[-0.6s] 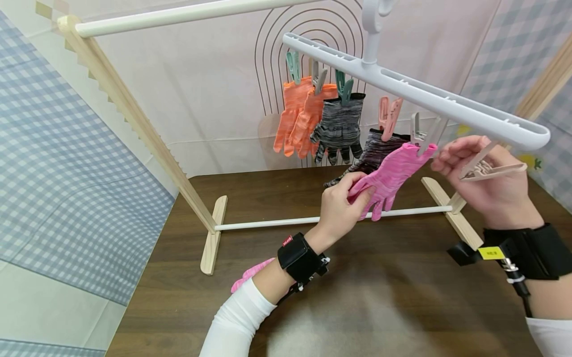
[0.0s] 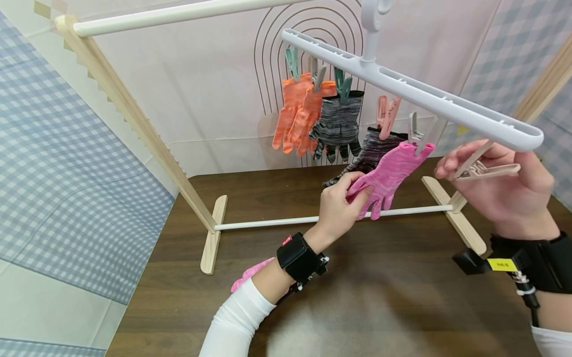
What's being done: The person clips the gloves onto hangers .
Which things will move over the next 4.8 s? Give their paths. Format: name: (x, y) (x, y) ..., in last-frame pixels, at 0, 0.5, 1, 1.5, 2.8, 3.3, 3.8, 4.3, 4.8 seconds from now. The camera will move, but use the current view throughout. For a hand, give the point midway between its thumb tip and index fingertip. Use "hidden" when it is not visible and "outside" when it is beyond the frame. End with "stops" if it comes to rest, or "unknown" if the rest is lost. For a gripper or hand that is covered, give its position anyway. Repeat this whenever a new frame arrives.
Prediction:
pink knit glove: (391, 175) (392, 174) (392, 176) (394, 176) (398, 193) stops
pink knit glove: (253, 272) (253, 272) (253, 272) (253, 272) (253, 272) (253, 272) (253, 272) (290, 305) (291, 305)
left hand: (370, 184) (371, 184) (372, 186) (373, 186) (344, 226) (317, 242) (311, 258) (311, 265) (307, 269)
right hand: (489, 152) (497, 161) (495, 170) (490, 168) (492, 175) (489, 173) stops

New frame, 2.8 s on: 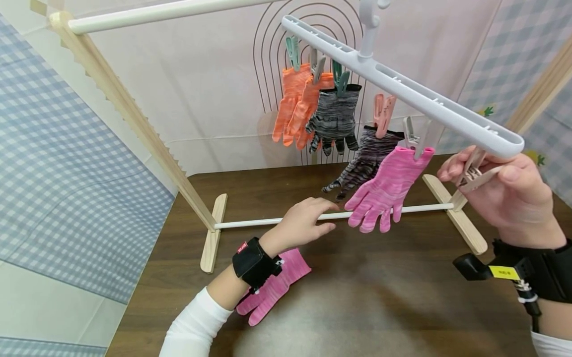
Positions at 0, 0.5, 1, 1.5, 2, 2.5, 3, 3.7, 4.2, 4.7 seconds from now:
pink knit glove: (274, 286) (274, 286) (274, 286) (275, 288) (274, 287) (278, 290) (298, 293) (341, 283) (370, 261) (391, 245)
left hand: (338, 218) (312, 233) (306, 248) (306, 256) (302, 259) (297, 264) (315, 259) (348, 250) (364, 240) (380, 225)

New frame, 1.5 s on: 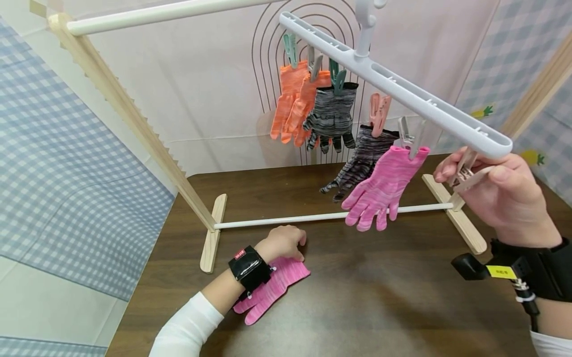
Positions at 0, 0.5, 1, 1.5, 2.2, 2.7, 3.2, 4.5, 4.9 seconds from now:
pink knit glove: (273, 285) (272, 284) (276, 288) (296, 291) (338, 280) (367, 258) (388, 241) (428, 217) (440, 212)
left hand: (304, 253) (300, 256) (295, 262) (312, 256) (345, 248) (361, 238) (376, 224) (410, 200) (417, 198)
right hand: (470, 167) (468, 165) (469, 169) (472, 171) (469, 171) (469, 172) (465, 166) (458, 158) (456, 161)

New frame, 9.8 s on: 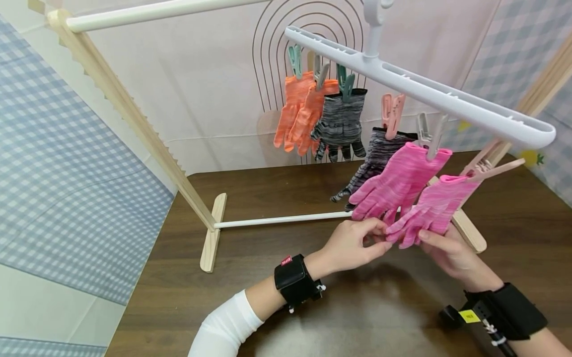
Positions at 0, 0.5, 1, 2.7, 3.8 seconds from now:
pink knit glove: (435, 208) (445, 215) stops
left hand: (389, 240) (363, 243) (354, 247) (338, 245) (333, 231)
right hand: (414, 225) (378, 253) (360, 275) (437, 216) (403, 230)

